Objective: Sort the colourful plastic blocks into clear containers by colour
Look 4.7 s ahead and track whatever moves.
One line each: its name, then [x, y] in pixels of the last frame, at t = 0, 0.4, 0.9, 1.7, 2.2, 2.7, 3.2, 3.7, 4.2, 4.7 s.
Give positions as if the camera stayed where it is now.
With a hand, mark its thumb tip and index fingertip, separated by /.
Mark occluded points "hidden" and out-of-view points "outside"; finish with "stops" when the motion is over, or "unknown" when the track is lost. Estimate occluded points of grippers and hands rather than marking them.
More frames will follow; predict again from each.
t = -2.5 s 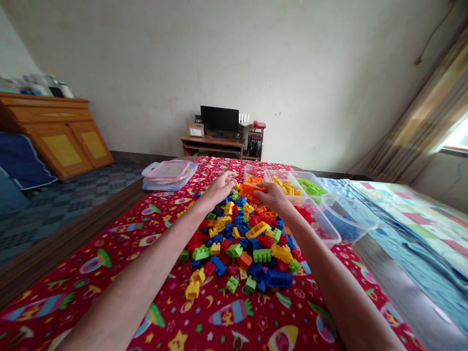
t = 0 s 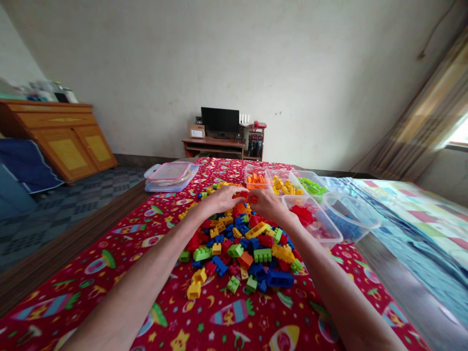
bunch of orange blocks: [246, 196] [250, 194] [249, 190] [256, 171] [256, 178] hidden hidden hidden hidden hidden
small red block: hidden hidden hidden hidden hidden hidden hidden hidden [254, 199] [283, 186]
left hand: [243, 198]/[248, 195] [241, 196]/[242, 188] [248, 192]/[247, 177] [230, 179]/[233, 170] [238, 196]/[244, 192] [236, 213]/[242, 211] [242, 207]/[250, 201] [245, 210]/[249, 208] [255, 204]/[252, 187] [256, 199]/[252, 188]
right hand: [253, 203]/[248, 201] [258, 203]/[254, 202] [253, 186]/[248, 189] [258, 171]/[258, 171] [261, 189]/[256, 193] [252, 225]/[247, 221] [259, 204]/[251, 202] [257, 205]/[250, 206] [245, 199]/[248, 200] [282, 192]/[276, 192]

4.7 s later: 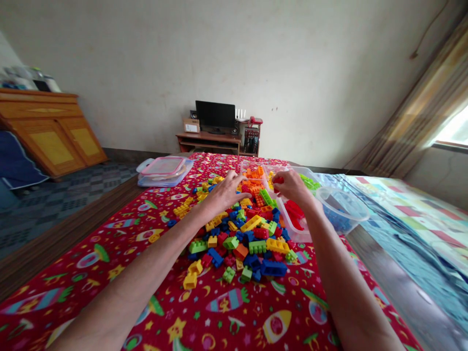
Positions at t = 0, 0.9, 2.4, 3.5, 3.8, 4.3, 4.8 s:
long yellow block: [252, 223] [239, 219] hidden [226, 215] [226, 215] [226, 215] hidden
small orange block: hidden hidden hidden [247, 201] [250, 176] hidden hidden
left hand: [251, 193]/[248, 182] [248, 218]/[251, 216] [247, 212]/[244, 211] [238, 174]/[236, 182] [229, 165]/[233, 170] [226, 166]/[231, 171] [231, 169]/[235, 172]
right hand: [277, 186]/[271, 186] [267, 192]/[263, 191] [257, 195]/[252, 190] [246, 206]/[242, 203] [249, 180]/[247, 180] [250, 177]/[249, 176] [210, 249]/[202, 224]

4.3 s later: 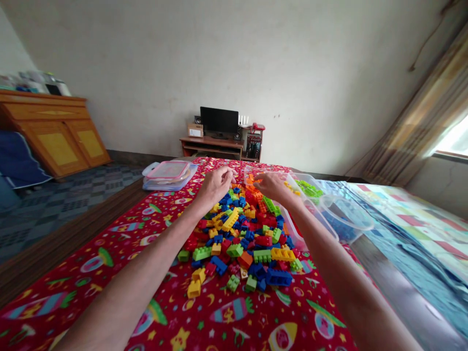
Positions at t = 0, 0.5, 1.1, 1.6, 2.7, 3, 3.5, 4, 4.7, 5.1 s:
bunch of yellow blocks: hidden hidden hidden hidden [207, 212] [208, 214] [209, 212] [233, 210] [297, 191] [287, 191]
left hand: [233, 173]/[237, 177] [239, 176]/[242, 179] [214, 211]/[219, 211] [214, 219]/[221, 213] [211, 213]/[217, 201] [213, 217]/[217, 209] [216, 215]/[213, 206] [234, 222]/[231, 197] [236, 225]/[241, 223] [235, 225]/[241, 225]
right hand: [256, 183]/[254, 182] [216, 255]/[208, 230] [218, 250]/[205, 234] [245, 219]/[239, 213] [243, 209]/[242, 206] [239, 214]/[239, 212] [228, 219]/[229, 216] [223, 220]/[223, 215] [294, 179]/[298, 180] [296, 177]/[296, 177]

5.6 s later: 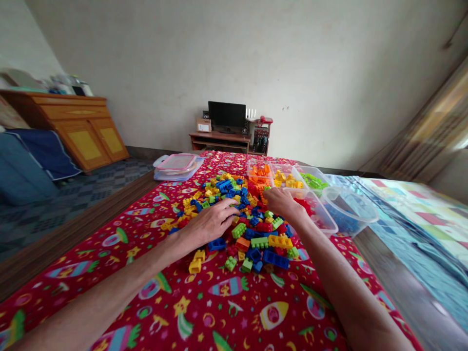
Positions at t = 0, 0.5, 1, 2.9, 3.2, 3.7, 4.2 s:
bunch of green blocks: hidden hidden [224, 206] [246, 202] [243, 197] [299, 171] [312, 178]
left hand: [232, 215]/[239, 217] [239, 229]/[242, 220] [224, 209]/[233, 202] [241, 186]/[248, 180] [229, 178]/[239, 172] [244, 207]/[248, 204] [243, 208]/[246, 206]
right hand: [272, 201]/[266, 201] [262, 205]/[261, 205] [258, 204]/[246, 200] [237, 192]/[231, 192] [232, 195]/[238, 194] [293, 169]/[295, 171] [309, 161]/[312, 159]

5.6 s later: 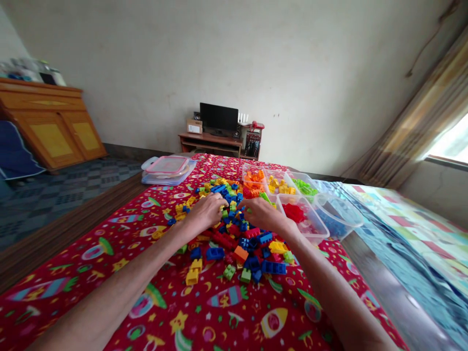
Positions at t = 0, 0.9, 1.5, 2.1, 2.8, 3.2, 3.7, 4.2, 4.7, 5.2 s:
bunch of green blocks: hidden hidden hidden [225, 212] [214, 193] [223, 215] [223, 217] [219, 201] [220, 199] [244, 209]
long blue block: [274, 267] [274, 267] [274, 267] [274, 267] [274, 267] [274, 267] [278, 280] [277, 285] stops
left hand: [217, 209]/[227, 208] [224, 213]/[224, 213] [227, 218]/[234, 217] [221, 215]/[231, 215] [224, 195]/[225, 189] [227, 223]/[235, 218] [223, 226]/[225, 224] [230, 206]/[231, 200] [229, 203]/[231, 195] [240, 208]/[244, 188]
right hand: [246, 214]/[237, 210] [230, 223]/[225, 214] [237, 218]/[234, 219] [239, 220]/[233, 221] [245, 210]/[238, 213] [239, 219]/[235, 221] [231, 224]/[233, 221] [240, 211]/[233, 204] [241, 206]/[232, 200] [236, 195]/[234, 199]

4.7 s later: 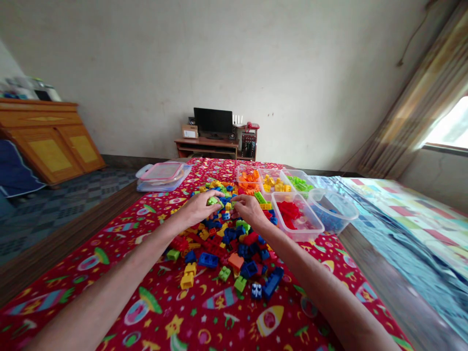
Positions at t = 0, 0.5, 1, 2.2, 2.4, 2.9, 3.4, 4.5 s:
bunch of green blocks: [214, 202] [237, 209] [260, 191] hidden hidden hidden hidden hidden
left hand: [222, 205]/[224, 197] [233, 209]/[236, 189] [233, 211]/[235, 194] [286, 307]/[297, 289] [272, 278]/[275, 270] [237, 222]/[241, 212] [215, 205]/[220, 200] [243, 218]/[247, 199]
right hand: [235, 207]/[226, 202] [227, 196]/[226, 200] [252, 181]/[257, 191] [276, 175]/[273, 179] [266, 185]/[261, 188] [262, 202]/[257, 205] [253, 222]/[244, 221] [243, 204]/[239, 210]

